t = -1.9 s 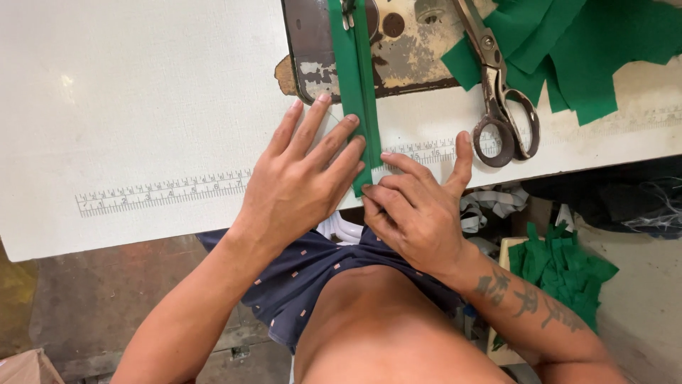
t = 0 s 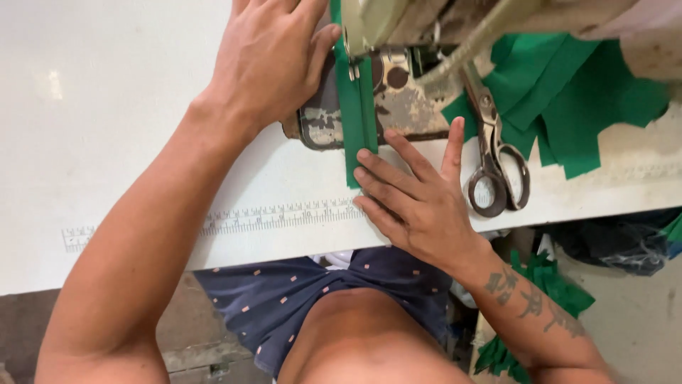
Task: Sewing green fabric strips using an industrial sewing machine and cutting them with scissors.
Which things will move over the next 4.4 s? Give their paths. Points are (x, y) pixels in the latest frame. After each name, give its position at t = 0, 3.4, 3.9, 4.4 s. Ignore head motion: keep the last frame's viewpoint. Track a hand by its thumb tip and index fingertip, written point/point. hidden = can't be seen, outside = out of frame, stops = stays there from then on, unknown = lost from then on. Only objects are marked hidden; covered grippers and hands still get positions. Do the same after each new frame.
green zipper with sewn fabric strip: (357, 91) outside (219, 4) (120, 88)
left hand: (333, 37)/(328, 14) outside unknown

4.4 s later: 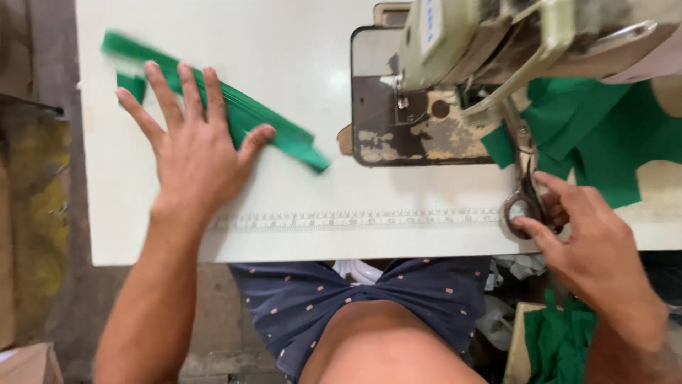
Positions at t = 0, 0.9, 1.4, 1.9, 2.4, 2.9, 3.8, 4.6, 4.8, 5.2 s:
green zipper with sewn fabric strip: (226, 101) (217, 184) (277, 156) (295, 150) (287, 158) (283, 155) (263, 180) (285, 177) (284, 169) (210, 157)
large metal scissors: (525, 160) (417, 256) (408, 302) (322, 281) (307, 275) (313, 259) (358, 321) (351, 317) (367, 303) (525, 200)
left hand: (274, 117)/(212, 54) (307, 219)/(290, 188) (258, 193)/(247, 174) (203, 184)/(200, 183) (203, 184)/(200, 187) (214, 192)/(200, 184) (219, 246)/(225, 243) (231, 257)/(239, 235) (207, 246)/(216, 230) (103, 222)/(128, 176)
right hand: (522, 228)/(538, 174) (482, 303)/(438, 253) (469, 364)/(428, 289) (373, 324)/(341, 274) (355, 305)/(323, 271) (345, 316)/(331, 257) (422, 375)/(375, 315) (413, 354)/(369, 308) (422, 356)/(390, 295) (538, 259)/(537, 218)

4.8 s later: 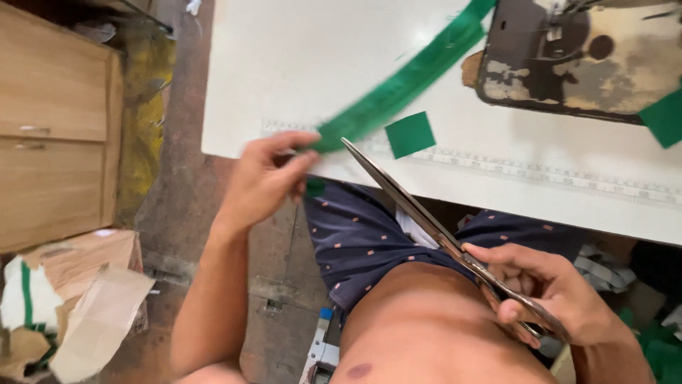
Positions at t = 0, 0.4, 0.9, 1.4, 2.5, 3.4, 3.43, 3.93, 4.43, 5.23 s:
green zipper with sewn fabric strip: (403, 85) (321, 72) (362, 171) (452, 135) (530, 131) (540, 140) stops
large metal scissors: (453, 247) (672, 180) outside stops
plain green fabric strip: hidden hidden hidden hidden hidden hidden hidden outside outside (576, 222)
left hand: (307, 155)/(316, 142) (217, 116)/(247, 74) (345, 155)/(357, 140) (437, 164)/(439, 126) (519, 95)/(546, 19) (510, 225)/(532, 190) (521, 229)/(543, 194) outside (605, 273)/(559, 272) (574, 242)/(568, 221)
right hand: (505, 311)/(474, 248) (667, 252)/outside (597, 103)/(588, 60) (603, 71)/(586, 56) (482, 192)/(497, 143) outside outside outside outside (576, 239)/(585, 220)

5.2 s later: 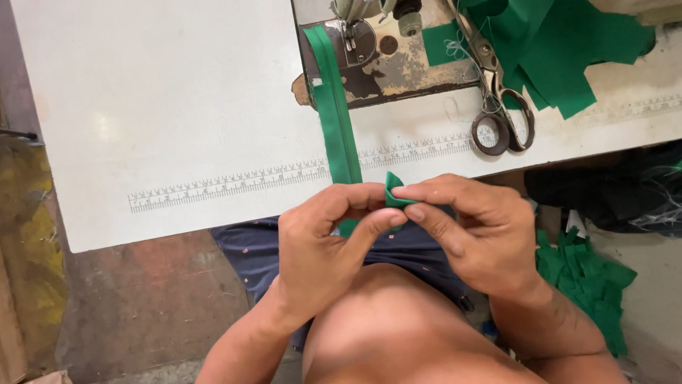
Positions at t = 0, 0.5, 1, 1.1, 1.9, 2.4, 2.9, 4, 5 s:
plain green fabric strip: (396, 194) (400, 218) (406, 213) (405, 214) (377, 200) (361, 196) (354, 137) (356, 143) (361, 142)
left hand: (396, 212)/(386, 197) (397, 221)/(392, 216) (396, 211)/(392, 209) (394, 210)/(390, 205) (358, 138)/(348, 153) (350, 136)/(343, 148) (344, 88)/(337, 85) (344, 74)/(340, 77) (354, 111)/(338, 79)
right hand: (407, 207)/(406, 189) (413, 217)/(408, 199) (407, 221)/(406, 188) (405, 215)/(410, 195) (376, 231)/(390, 150) (366, 235)/(367, 199) (364, 155)/(351, 147) (367, 154)/(355, 147) (358, 131)/(354, 108)

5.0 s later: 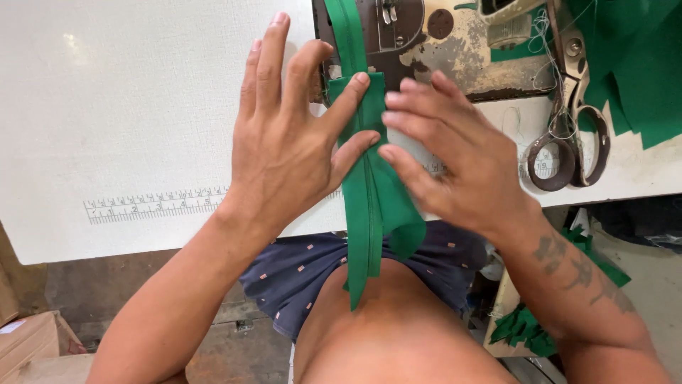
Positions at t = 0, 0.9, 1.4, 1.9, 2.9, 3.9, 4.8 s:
green zipper with sewn fabric strip: (357, 155) (358, 142) (379, 109) (382, 98) (384, 82) (385, 83) (383, 124)
plain green fabric strip: (386, 171) (381, 153) (402, 144) (406, 140) (406, 139) (408, 137) (413, 142)
left hand: (380, 126)/(363, 80) (366, 159)/(359, 105) (385, 120)/(380, 65) (386, 110)/(381, 56) (383, 96)/(381, 38) (388, 97)/(390, 55) (385, 109)/(391, 76)
right hand: (383, 154)/(381, 125) (369, 154)/(364, 104) (396, 123)/(392, 65) (398, 115)/(394, 53) (396, 110)/(396, 41) (396, 106)/(400, 39) (536, 9)/(467, 4)

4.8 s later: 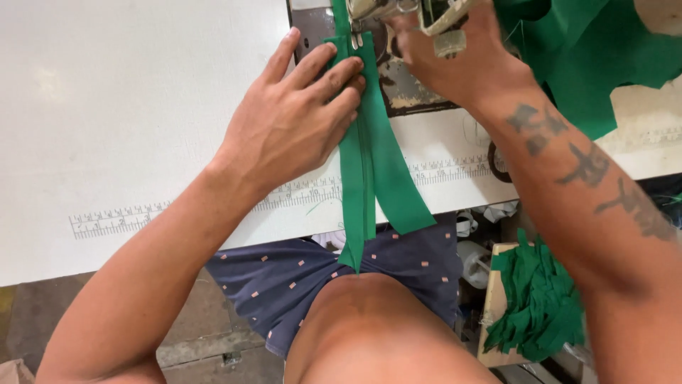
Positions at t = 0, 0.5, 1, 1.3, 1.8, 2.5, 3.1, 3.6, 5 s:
green zipper with sewn fabric strip: (356, 119) (356, 118) (358, 123) (356, 123) (357, 134) (354, 125) (355, 132) (355, 117) (346, 87)
plain green fabric strip: (386, 141) (388, 139) (390, 145) (389, 144) (389, 155) (392, 147) (381, 149) (378, 143) (373, 128)
left hand: (358, 113)/(361, 84) (358, 109)/(360, 79) (357, 113)/(359, 84) (356, 112)/(360, 79) (355, 111)/(359, 77) (358, 132)/(361, 76) (366, 183)/(363, 143) (375, 182)/(369, 141) (364, 176)/(359, 130)
right hand: (480, 28)/(423, 27) (624, 71)/(641, 50) (506, 55)/(534, 22) (397, 38)/(399, 31) unknown

